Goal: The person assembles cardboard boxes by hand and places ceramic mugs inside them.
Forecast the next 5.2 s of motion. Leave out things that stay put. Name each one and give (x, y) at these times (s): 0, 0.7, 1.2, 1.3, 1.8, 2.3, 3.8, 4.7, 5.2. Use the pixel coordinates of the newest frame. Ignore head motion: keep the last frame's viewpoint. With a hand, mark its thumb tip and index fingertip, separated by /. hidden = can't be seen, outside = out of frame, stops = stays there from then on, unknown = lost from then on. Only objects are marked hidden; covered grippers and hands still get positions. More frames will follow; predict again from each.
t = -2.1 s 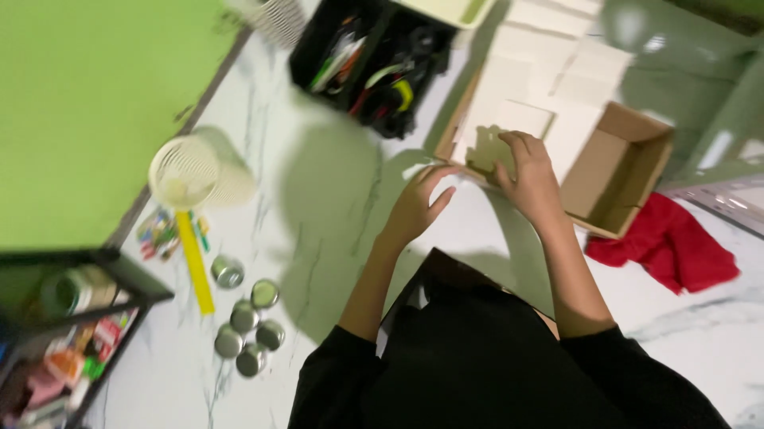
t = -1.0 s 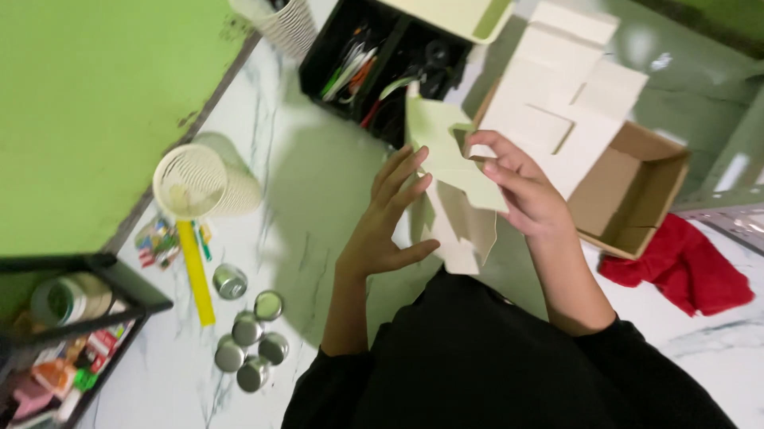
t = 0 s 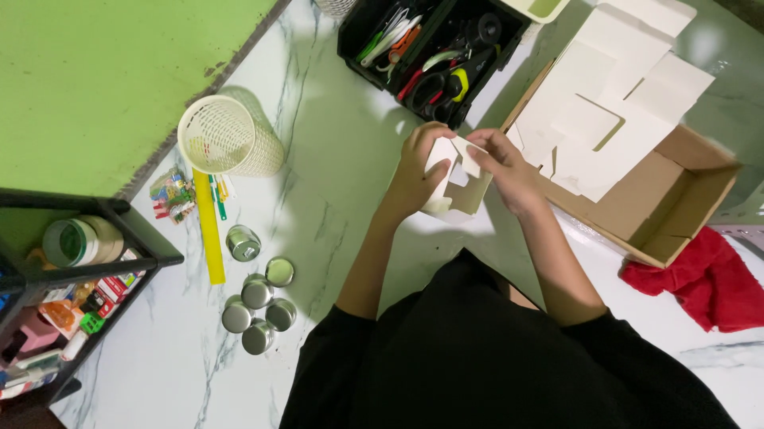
white cardboard box: (454, 179) (445, 155) (427, 162) (425, 163) (437, 176) (435, 176) (427, 172) (397, 133) (419, 146)
left hand: (447, 166)/(451, 136) (429, 144)/(433, 121) (437, 167)/(430, 141) (435, 170)/(427, 143) (420, 181)/(431, 144) (421, 187)/(430, 143) (417, 173)/(389, 135) (390, 185)/(360, 147) (374, 191)/(355, 146)
right hand: (469, 155)/(469, 142) (451, 189)/(464, 166) (448, 179)/(461, 122) (452, 174)/(450, 125) (433, 171)/(451, 140) (430, 174)/(444, 144) (432, 170)/(433, 120) (406, 213)/(385, 190) (426, 175)/(419, 156)

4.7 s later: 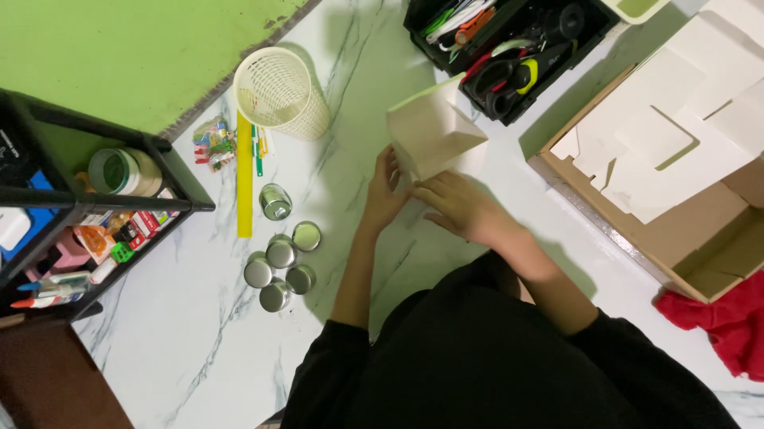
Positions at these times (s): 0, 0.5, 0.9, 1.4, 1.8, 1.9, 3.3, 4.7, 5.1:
white cardboard box: (434, 137) (455, 156) (452, 152) (438, 131) (441, 129) (443, 132) (427, 127) (427, 127) (412, 125)
yellow ceramic mug: hidden hidden hidden hidden outside outside outside (440, 124) (436, 117)
left hand: (419, 189)/(396, 146) (403, 192)/(393, 145) (416, 166)/(426, 143) (423, 157)/(395, 119) (429, 160)/(396, 117) (430, 155)/(399, 112) outside (391, 135)/(388, 110) (416, 163)/(401, 119)
right hand: (432, 220)/(415, 194) (459, 186)/(455, 166) (454, 184)/(458, 164) (465, 167)/(486, 123) (466, 169)/(484, 125) (471, 168)/(484, 127) outside (430, 122)/(466, 68) (416, 111)/(468, 67)

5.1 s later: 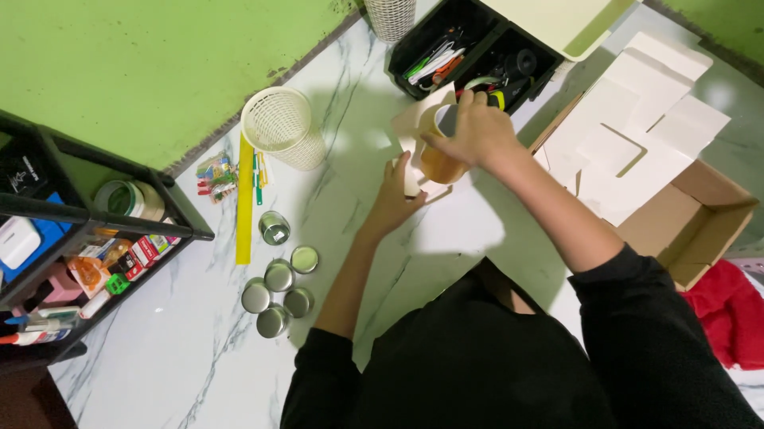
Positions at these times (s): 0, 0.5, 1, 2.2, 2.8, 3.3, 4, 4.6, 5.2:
white cardboard box: (425, 153) (433, 149) (433, 151) (443, 177) (443, 170) (442, 172) (441, 177) (434, 180) (418, 247)
yellow ceramic mug: (445, 145) (434, 155) (431, 169) (440, 199) hidden hidden hidden hidden hidden
left hand: (425, 193)/(408, 151) (440, 196)/(407, 152) (437, 198)/(391, 153) (428, 200)/(406, 168) (432, 211)/(426, 176) (430, 214)/(433, 189) (433, 222)/(435, 199) (438, 213)/(428, 206) (429, 276)/(421, 269)
right hand: (425, 141)/(471, 99) (415, 167)/(445, 128) (422, 182)/(445, 145) (468, 184)/(468, 134) (461, 205)/(453, 172) (462, 205)/(452, 184) (461, 214)/(451, 194) (446, 213)/(444, 194) (442, 271)/(430, 225)

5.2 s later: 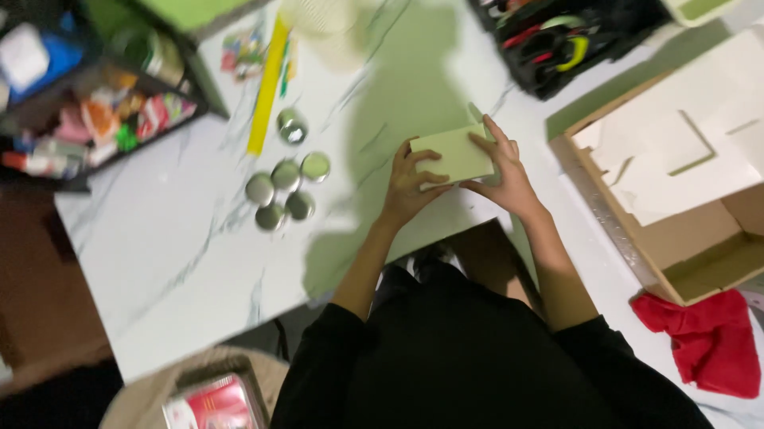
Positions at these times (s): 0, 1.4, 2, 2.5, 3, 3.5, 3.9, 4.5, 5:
white cardboard box: (451, 156) outside outside outside outside outside outside hidden hidden
left hand: (448, 190)/(443, 180) outside outside outside outside outside outside (442, 359)/(440, 332) (587, 334)/(604, 312)
right hand: (463, 189)/(470, 137) outside outside outside outside outside outside (446, 353)/(452, 316) (633, 318)/(679, 299)

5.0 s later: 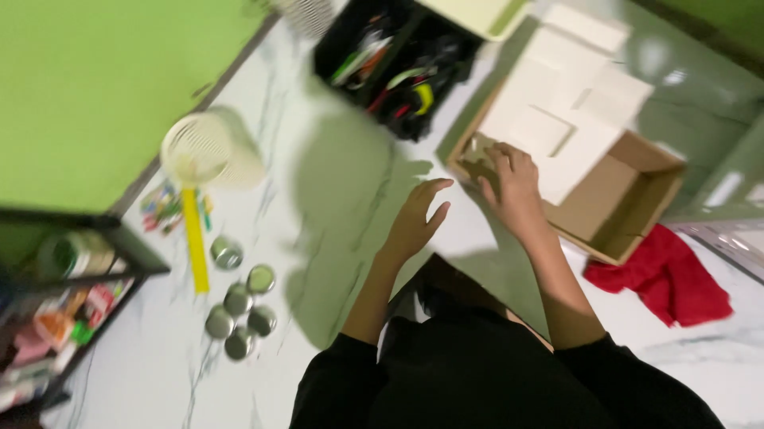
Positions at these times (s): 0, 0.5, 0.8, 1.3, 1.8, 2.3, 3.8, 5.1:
white cardboard box: (561, 107) (542, 120) (543, 127) (429, 190) (409, 203) (422, 203) (415, 185) (415, 181)
left hand: (448, 205)/(449, 183) (470, 192)/(467, 159) (476, 207)/(444, 142) (377, 205)/(387, 169) (394, 234)/(384, 181) (412, 245)/(403, 175) (405, 208)/(405, 172) (400, 210)/(397, 159)
right hand: (483, 183)/(492, 148) (501, 179)/(509, 149) (518, 178)/(518, 150) (458, 177)/(453, 158) (417, 163)/(401, 157) (452, 162)/(413, 150) (432, 222)/(421, 137) (414, 186)/(422, 148)

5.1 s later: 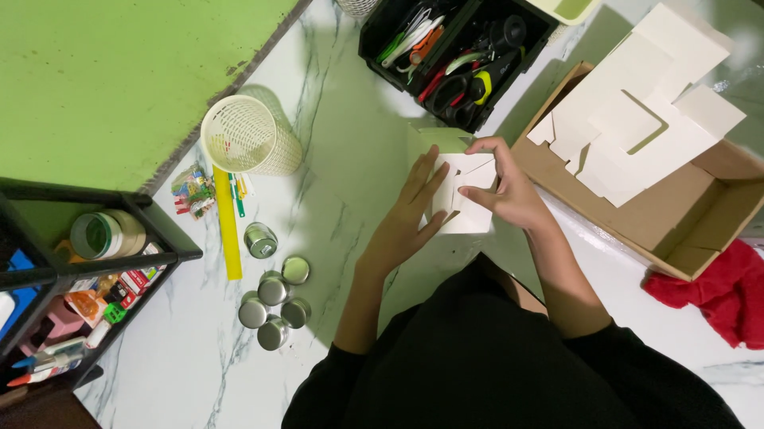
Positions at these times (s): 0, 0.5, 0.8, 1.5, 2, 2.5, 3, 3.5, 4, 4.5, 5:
white cardboard box: (455, 188) (454, 178) (450, 172) (403, 167) (397, 155) (404, 159) (406, 157) (400, 159) (412, 188) stops
left hand: (447, 215)/(449, 164) (448, 219)/(451, 168) (465, 223)/(434, 160) (412, 226)/(369, 189) (407, 216)/(362, 183) (386, 185)/(355, 159) (371, 176)/(355, 146) (376, 176)/(352, 148) (426, 131)/(432, 113) outside outside
right hand: (460, 192)/(471, 154) (460, 191)/(474, 150) (472, 193)/(474, 144) (397, 241)/(375, 213) (421, 192)/(444, 129) (441, 165)/(448, 132) (451, 157)/(444, 130) (439, 161)/(442, 124) (471, 129)/(467, 88) outside outside

